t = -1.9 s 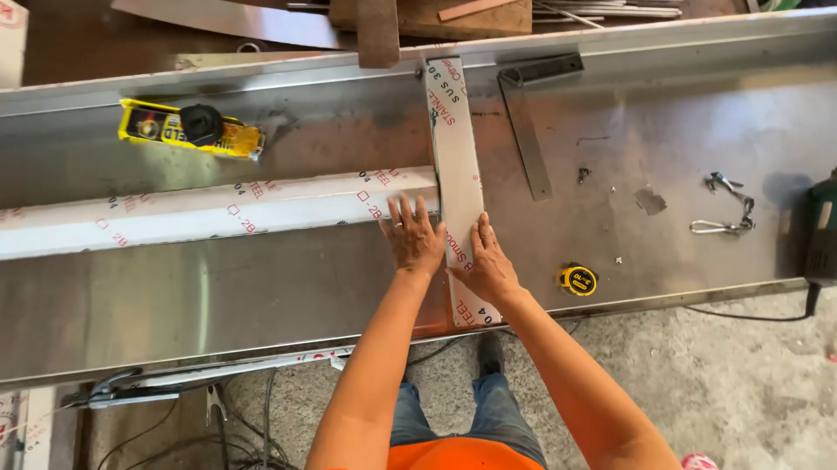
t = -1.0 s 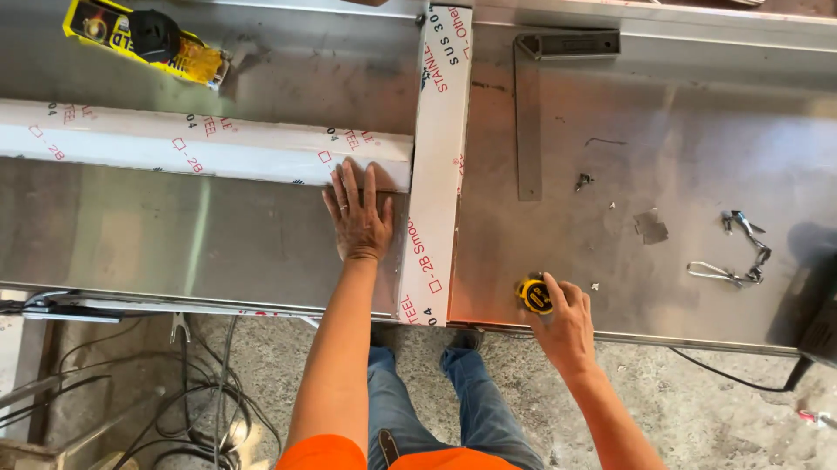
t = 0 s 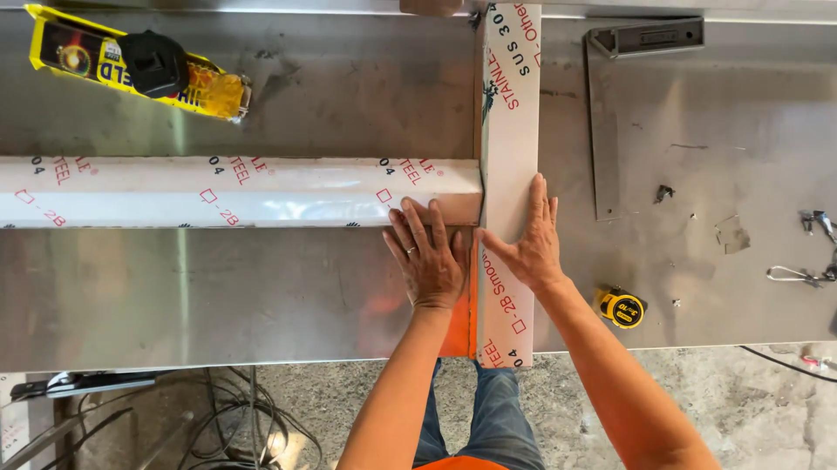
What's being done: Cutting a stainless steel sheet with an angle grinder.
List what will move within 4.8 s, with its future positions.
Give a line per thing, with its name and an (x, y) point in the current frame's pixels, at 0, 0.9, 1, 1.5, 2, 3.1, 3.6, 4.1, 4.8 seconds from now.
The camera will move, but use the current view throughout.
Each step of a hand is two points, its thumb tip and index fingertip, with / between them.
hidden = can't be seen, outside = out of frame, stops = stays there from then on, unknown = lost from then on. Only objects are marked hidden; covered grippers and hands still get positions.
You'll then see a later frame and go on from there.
long stainless steel channel: (241, 192) (241, 192) (241, 192) (241, 192) (241, 192) (294, 262) (328, 269) (334, 257) (335, 245)
small flat metal scrap: (732, 235) (732, 235) (732, 235) (731, 225) (580, 267) (579, 267) (621, 294) (570, 281) (564, 269)
left hand: (460, 232)/(430, 201) (462, 234)/(435, 202) (452, 233)/(427, 201) (467, 220)/(443, 187) (488, 221)/(465, 175) (489, 295)/(484, 263) (521, 278)/(520, 290) (540, 292)/(527, 229) (549, 286)/(518, 223)
right hand: (480, 234)/(541, 176) (497, 244)/(555, 185) (551, 244)/(576, 203) (745, 235)/(771, 227) (574, 288)/(585, 270) (529, 310)/(579, 271) (646, 312)/(666, 283) (593, 297)/(590, 278) (586, 278)/(581, 272)

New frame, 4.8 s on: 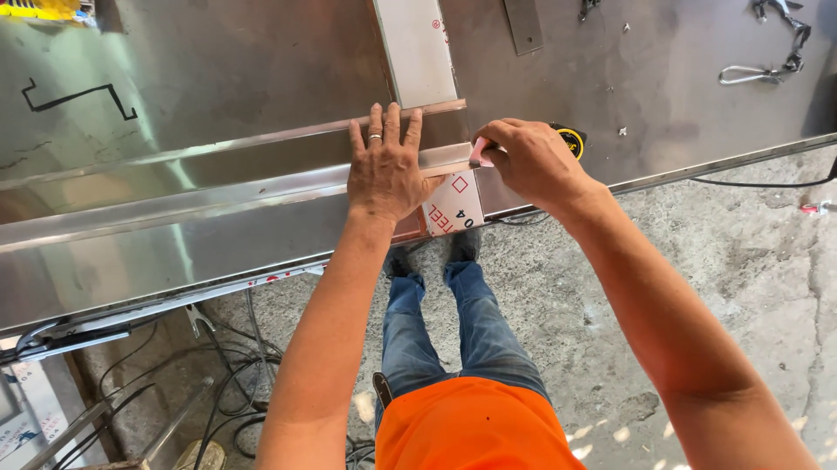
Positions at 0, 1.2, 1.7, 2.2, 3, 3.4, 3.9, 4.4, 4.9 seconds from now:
long stainless steel channel: (235, 176) (228, 172) (230, 179) (235, 176) (233, 171) (231, 170) (240, 193) (242, 163) (184, 160)
yellow tape measure: (570, 142) (570, 142) (570, 142) (570, 142) (570, 142) (570, 142) (577, 71) (689, 105) (689, 105)
small flat metal scrap: (481, 154) (472, 155) (480, 102) (464, 103) (467, 105) (497, 89) (544, 33) stops
left hand: (458, 173)/(414, 110) (451, 179)/(416, 109) (452, 175)/(413, 113) (450, 179)/(415, 111) (456, 177)/(416, 116) (459, 180)/(419, 114) (454, 184)/(411, 114) (400, 186)/(379, 112) (400, 184)/(380, 103)
right hand: (483, 150)/(478, 146) (480, 158)/(482, 153) (484, 104)/(486, 96) (470, 103)/(468, 98) (472, 103)/(472, 99) (491, 95)/(493, 78) (538, 109)/(578, 56) (835, 132)/outside (772, 214)/(794, 206)

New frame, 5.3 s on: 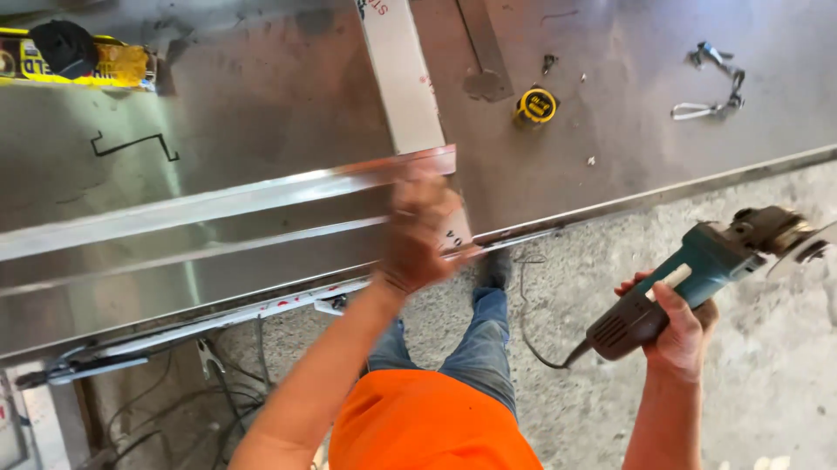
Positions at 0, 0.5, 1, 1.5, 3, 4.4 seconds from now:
long stainless steel channel: (229, 219) (248, 242) (248, 242) (243, 231) (260, 237) (259, 234)
green angle grinder: (700, 272) (695, 322) (587, 312) (607, 311) (557, 257) (551, 245)
left hand: (480, 251)/(452, 196) (630, 432)/(612, 412) (564, 396)/(545, 395) (370, 231)/(371, 157) (416, 224)/(377, 161) (417, 224)/(376, 161)
right hand: (653, 288)/(656, 271) (744, 349)/(668, 298) (618, 307)/(564, 285) (581, 314)/(593, 303) (532, 279)/(551, 259) (527, 267)/(546, 245)

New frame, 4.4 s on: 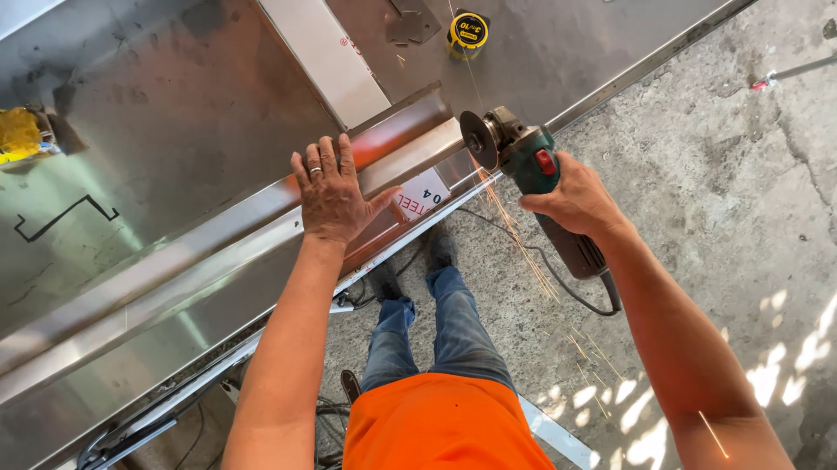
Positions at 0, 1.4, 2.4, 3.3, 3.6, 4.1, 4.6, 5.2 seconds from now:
long stainless steel channel: (233, 248) (230, 253) (227, 251) (227, 255) (229, 261) (226, 284) (201, 292) (167, 265)
green angle grinder: (539, 176) (539, 179) (540, 181) (537, 182) (547, 173) (565, 173) (562, 169) (459, 145)
left hand: (400, 191)/(339, 137) (401, 189)/(342, 137) (403, 188)/(345, 134) (402, 187)/(341, 134) (406, 187)/(344, 135) (383, 219)/(328, 162) (324, 220)/(344, 238) (294, 202)/(307, 200)
right hand: (525, 205)/(541, 175) (529, 207)/(549, 181) (527, 206)/(546, 184) (527, 204)/(547, 184) (535, 202)/(556, 179) (554, 207)/(564, 179) (557, 206)/(562, 169) (478, 182)/(473, 139)

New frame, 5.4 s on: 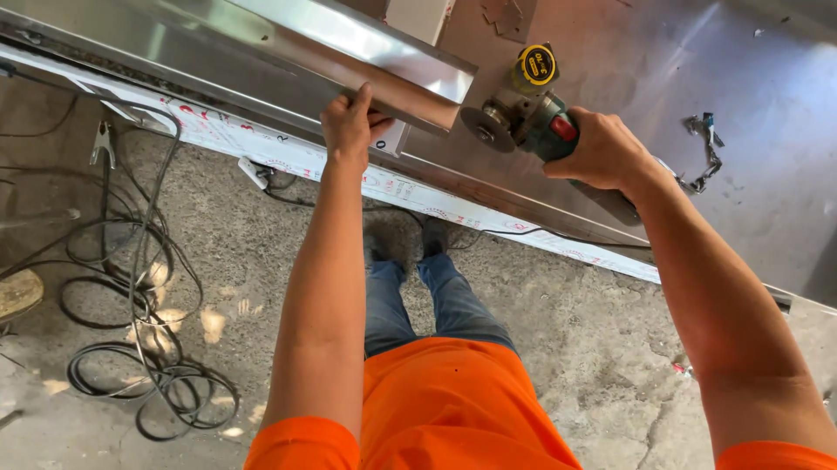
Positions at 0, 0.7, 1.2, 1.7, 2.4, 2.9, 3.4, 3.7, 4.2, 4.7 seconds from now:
long stainless steel channel: (275, 46) (284, 18) (317, 18) (326, 24) (323, 22) (320, 23) (316, 22) stops
green angle grinder: (555, 136) (554, 77) (539, 78) (538, 83) stops
left hand: (366, 82)/(375, 93) (383, 70)/(390, 87) (373, 54)/(380, 73) (374, 50)/(381, 67) stops
right hand: (551, 169)/(563, 135) (561, 112)/(572, 76) (547, 114)/(549, 81) (544, 120)/(549, 90) (542, 119)/(547, 86) (542, 121)/(547, 88) (539, 123)/(546, 83) (539, 120)/(545, 84) (542, 121)/(550, 86) (545, 124)/(552, 90)

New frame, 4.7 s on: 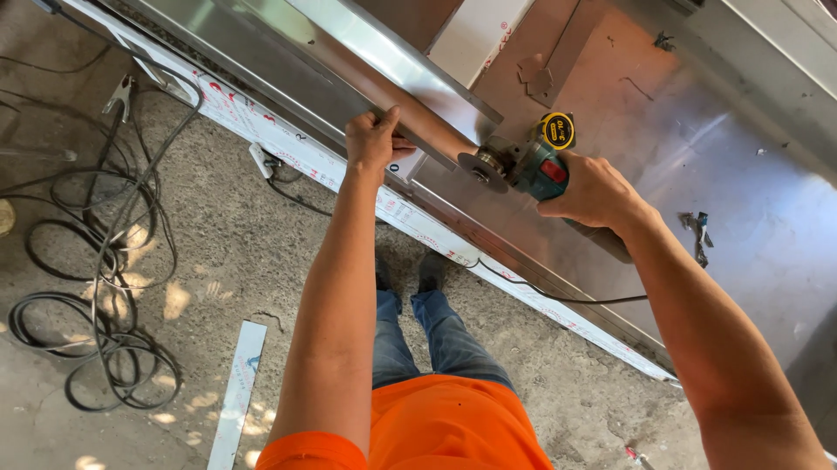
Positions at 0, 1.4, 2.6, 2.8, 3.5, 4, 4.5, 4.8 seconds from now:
long stainless steel channel: (348, 68) (303, 48) (344, 52) (349, 48) (356, 42) (355, 40) stops
green angle grinder: (547, 175) (634, 205) (615, 208) (609, 203) (599, 204) (598, 205) (604, 203) (609, 201)
left hand: (395, 108)/(400, 121) (445, 130)/(444, 91) (502, 123)/(490, 98) (503, 123)/(489, 99) (503, 124)/(492, 98) (502, 123)/(487, 100) stops
right hand: (548, 212)/(557, 181) (610, 231)/(636, 216) (598, 216)/(615, 212) (591, 216)/(604, 212) (582, 216)/(599, 213) (580, 217)/(597, 214) (584, 215)/(602, 210) (588, 210)/(607, 211)

